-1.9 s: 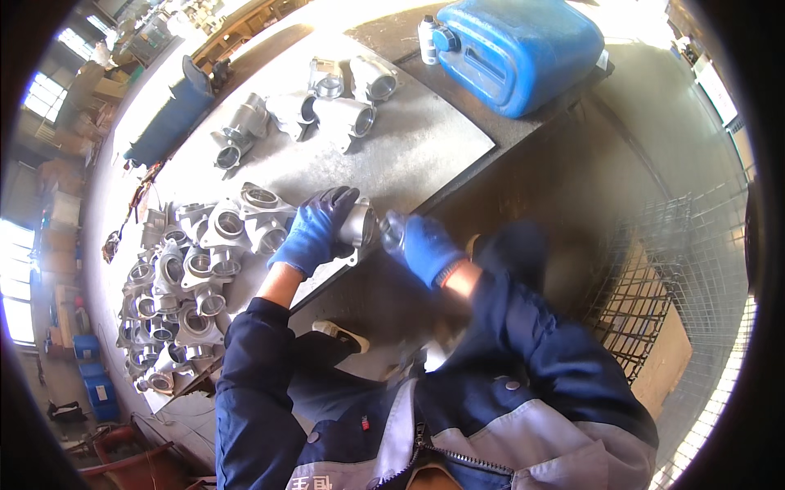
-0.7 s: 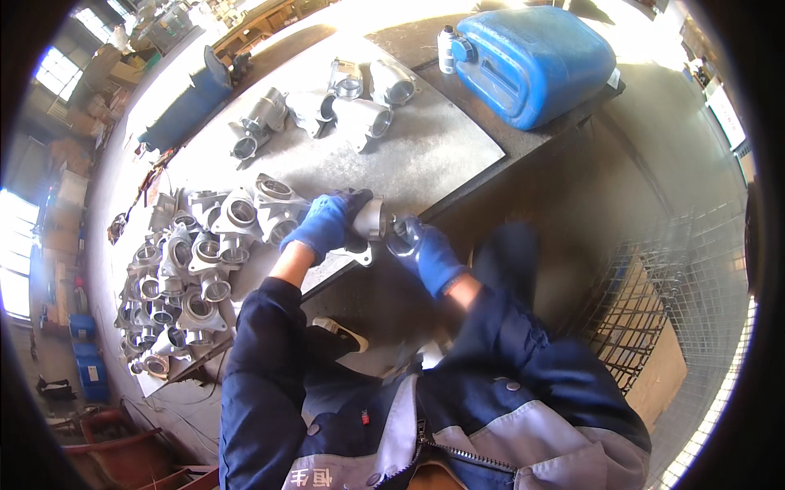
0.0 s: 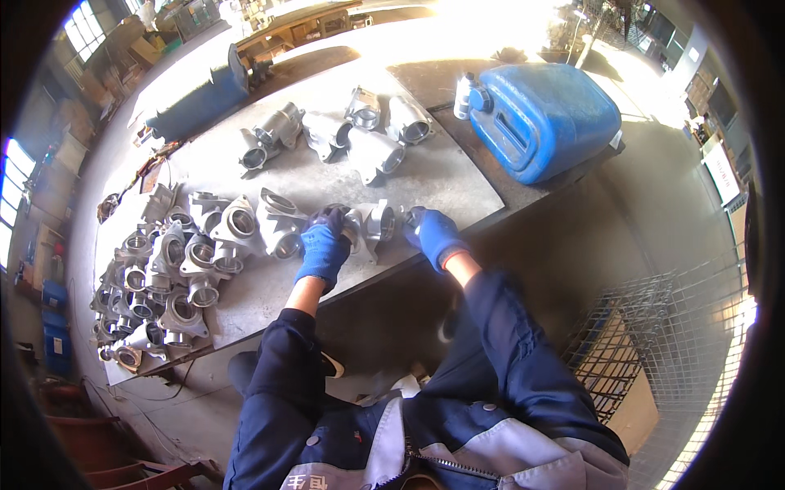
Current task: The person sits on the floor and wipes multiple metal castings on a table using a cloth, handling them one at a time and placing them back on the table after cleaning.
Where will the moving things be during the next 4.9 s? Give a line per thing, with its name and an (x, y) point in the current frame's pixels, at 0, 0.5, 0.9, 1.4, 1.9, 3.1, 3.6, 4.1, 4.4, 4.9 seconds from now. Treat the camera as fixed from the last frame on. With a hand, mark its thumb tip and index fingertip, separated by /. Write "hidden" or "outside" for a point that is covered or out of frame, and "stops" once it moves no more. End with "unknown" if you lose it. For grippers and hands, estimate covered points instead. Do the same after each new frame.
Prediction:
silver flanged metal casting: (365, 228) (374, 227) (358, 236) (371, 222) (370, 221) (368, 230) (375, 237) (380, 238) (375, 235) (373, 232)
small metal hand tool: (405, 217) (404, 221) (392, 239) (405, 219) hidden (436, 262) (406, 246) (389, 282) (375, 281) (414, 227)
left hand: (348, 229)/(346, 212) (351, 223)/(349, 216) (346, 221)/(352, 210) (359, 241)/(351, 197) (360, 230)/(356, 202) (379, 260)/(376, 238) (361, 277)/(344, 240) (368, 289)/(353, 247) (371, 290)/(349, 247) (370, 281)/(345, 243)
right hand: (403, 225)/(408, 221) (406, 226)/(408, 224) (393, 245)/(394, 243) (405, 227)/(408, 218) (406, 208)/(406, 207) (428, 275)/(427, 272) (414, 255)/(418, 258) (385, 292)/(393, 291) (365, 282)/(366, 291) (423, 233)/(422, 231)

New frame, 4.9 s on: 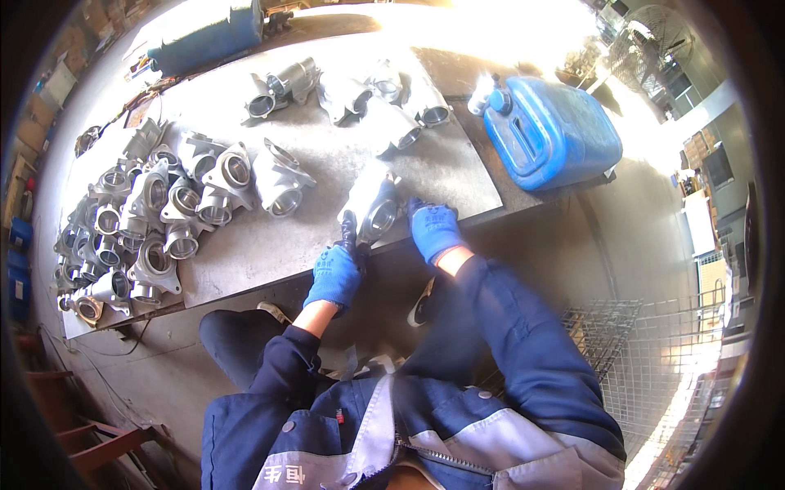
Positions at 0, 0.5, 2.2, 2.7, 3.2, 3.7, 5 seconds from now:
silver flanged metal casting: (372, 203) (369, 195) (374, 202) (364, 192) (354, 195) (350, 192) (353, 181)
small metal hand tool: (411, 206) (398, 180) (358, 296) (374, 200) (376, 182) (379, 201) (390, 170)
left hand: (360, 253)/(342, 210) (370, 239)/(343, 205) (379, 164)/(372, 151) (337, 217)/(342, 212) (350, 166)/(344, 164) (350, 169)/(350, 162) (350, 137)/(350, 150)
right hand: (420, 213)/(418, 211) (399, 188)/(403, 186) (366, 288)/(369, 288) (353, 204)/(357, 198) (371, 185)/(370, 185) (377, 202)/(377, 198) (386, 173)/(391, 169)

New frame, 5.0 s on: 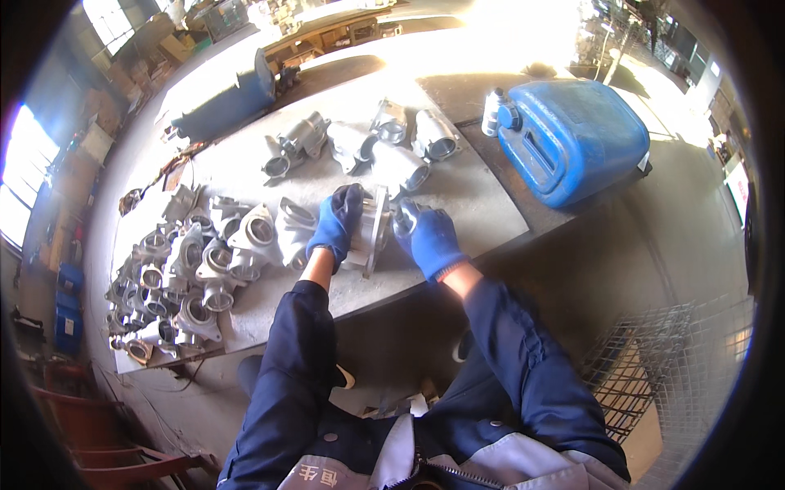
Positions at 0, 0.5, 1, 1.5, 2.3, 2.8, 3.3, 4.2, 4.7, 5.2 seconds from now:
silver flanged metal casting: (368, 229) (365, 213) (366, 214) (368, 215) (367, 247) (359, 264) (353, 267) (350, 266) (357, 267) (350, 274)
small metal hand tool: (401, 214) (390, 194) (386, 216) (376, 254) (391, 262) (392, 247) (387, 241) (398, 249) (408, 276) (409, 290)
left hand: (357, 187)/(361, 199) (352, 173)/(356, 188) (353, 176)/(355, 189) (351, 175)/(351, 188) (358, 220)/(361, 212) (336, 256)/(337, 220) (354, 266)/(356, 240) (353, 258)/(359, 237) (349, 260)/(354, 239) (345, 267)/(353, 246)
right hand: (396, 218)/(403, 213) (391, 201)/(394, 207) (387, 226)/(390, 229) (378, 264)/(378, 260) (380, 282)/(388, 262) (386, 261)/(390, 250) (385, 253)/(393, 249) (400, 258)/(403, 250) (407, 283)/(409, 282) (411, 297)/(414, 295)

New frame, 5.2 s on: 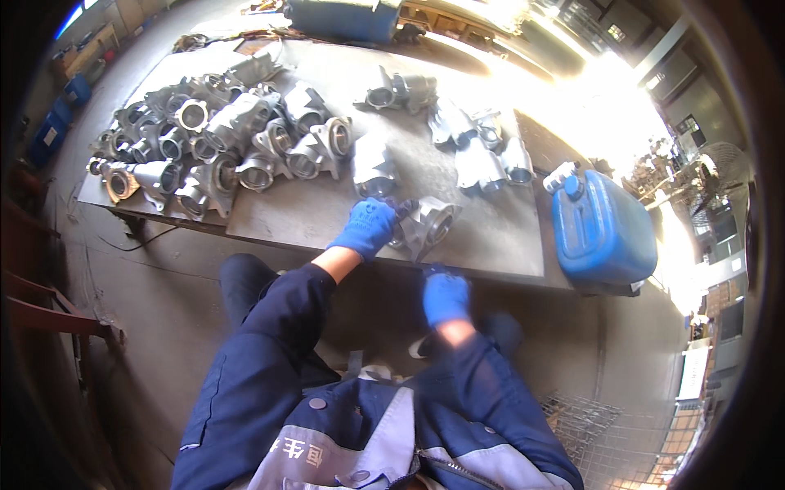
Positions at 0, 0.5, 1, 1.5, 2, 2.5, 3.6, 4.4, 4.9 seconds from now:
silver flanged metal casting: (423, 225) (300, 199) (300, 199) (300, 199) (300, 199) (294, 204) (308, 205) (311, 201) (282, 198)
silver flanged metal casting: (480, 168) (480, 168) (480, 168) (461, 191) (451, 222) (441, 217) stops
small metal hand tool: (430, 269) (335, 225) (416, 248) (464, 278) (439, 268) (346, 242) (317, 247) (337, 228) (458, 269)
left hand: (393, 218)/(412, 205) (249, 182)/(262, 157) (424, 168)/(439, 125) (452, 196)/(476, 178) (428, 237)/(446, 196) (277, 190)/(272, 188) (302, 202)/(294, 196) (309, 194)/(300, 190) (370, 184)/(369, 152)
right hand: (430, 277)/(431, 276) (327, 233)/(336, 230) (433, 258)/(406, 254) (466, 287)/(455, 281) (436, 274)/(435, 272) (348, 251)/(349, 245) (317, 255)/(325, 258) (343, 240)/(345, 240) (452, 272)/(445, 274)

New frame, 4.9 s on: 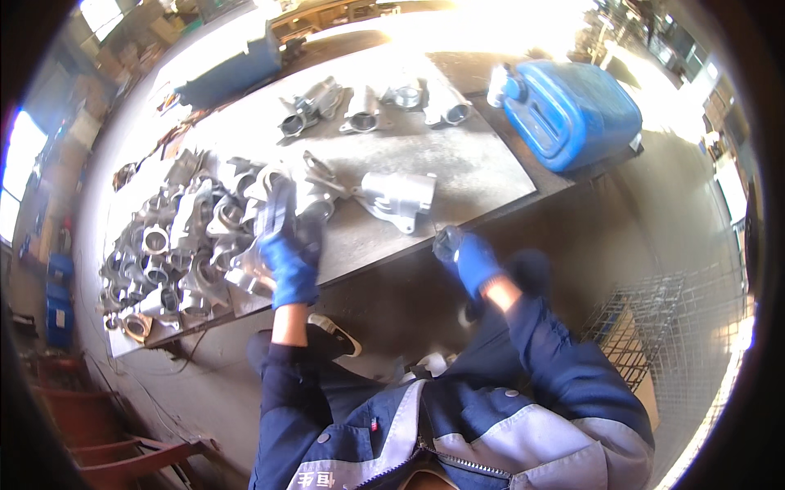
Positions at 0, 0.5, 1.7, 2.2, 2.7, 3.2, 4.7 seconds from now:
silver flanged metal casting: (396, 197) (404, 208) (403, 212) (407, 210) (406, 215) (407, 215) (411, 183)
small metal hand tool: (440, 233) (423, 227) (416, 239) (434, 195) (431, 211) (425, 237) hidden
left hand: (306, 215)/(287, 190) (412, 183)/(404, 188) (404, 186)/(402, 190) (407, 188)/(403, 192) (408, 188)/(400, 195) (411, 186)/(399, 198) (395, 176)/(393, 168)
right hand: (435, 239)/(431, 243) (423, 241)/(423, 242) (418, 247)/(417, 248) (442, 206)/(438, 204) (435, 218)/(438, 217) (426, 235)/(430, 236) (447, 170)/(447, 176)

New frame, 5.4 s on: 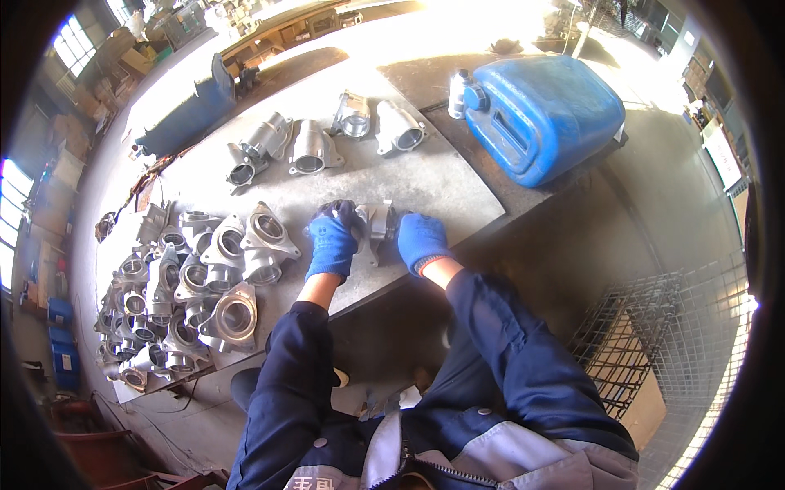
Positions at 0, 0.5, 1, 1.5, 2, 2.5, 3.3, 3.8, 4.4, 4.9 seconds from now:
silver flanged metal casting: (372, 225) (369, 230) (356, 216) (364, 215) (364, 214) (361, 236) (377, 239) (382, 239) (371, 236) (357, 236)
small metal hand tool: hidden hidden (393, 216) (395, 224) (397, 231) (427, 266) (408, 251) (377, 284) (408, 245) (368, 208)
left hand: (351, 220)/(350, 208) (349, 225)/(350, 209) (365, 248)/(356, 201) (358, 233)/(351, 190) (358, 232)/(352, 190) (378, 255)/(375, 234) (369, 284)/(345, 249) (373, 287)/(354, 244) (365, 280)/(344, 248) (373, 280)/(339, 252)
right hand: (404, 223)/(405, 227) (396, 245)/(404, 244) (387, 215)/(386, 224) (399, 203)/(395, 204) (407, 233)/(407, 237) (420, 275)/(421, 274) (413, 262)/(415, 258) (371, 288)/(378, 300) (413, 255)/(416, 254) (379, 213)/(382, 210)

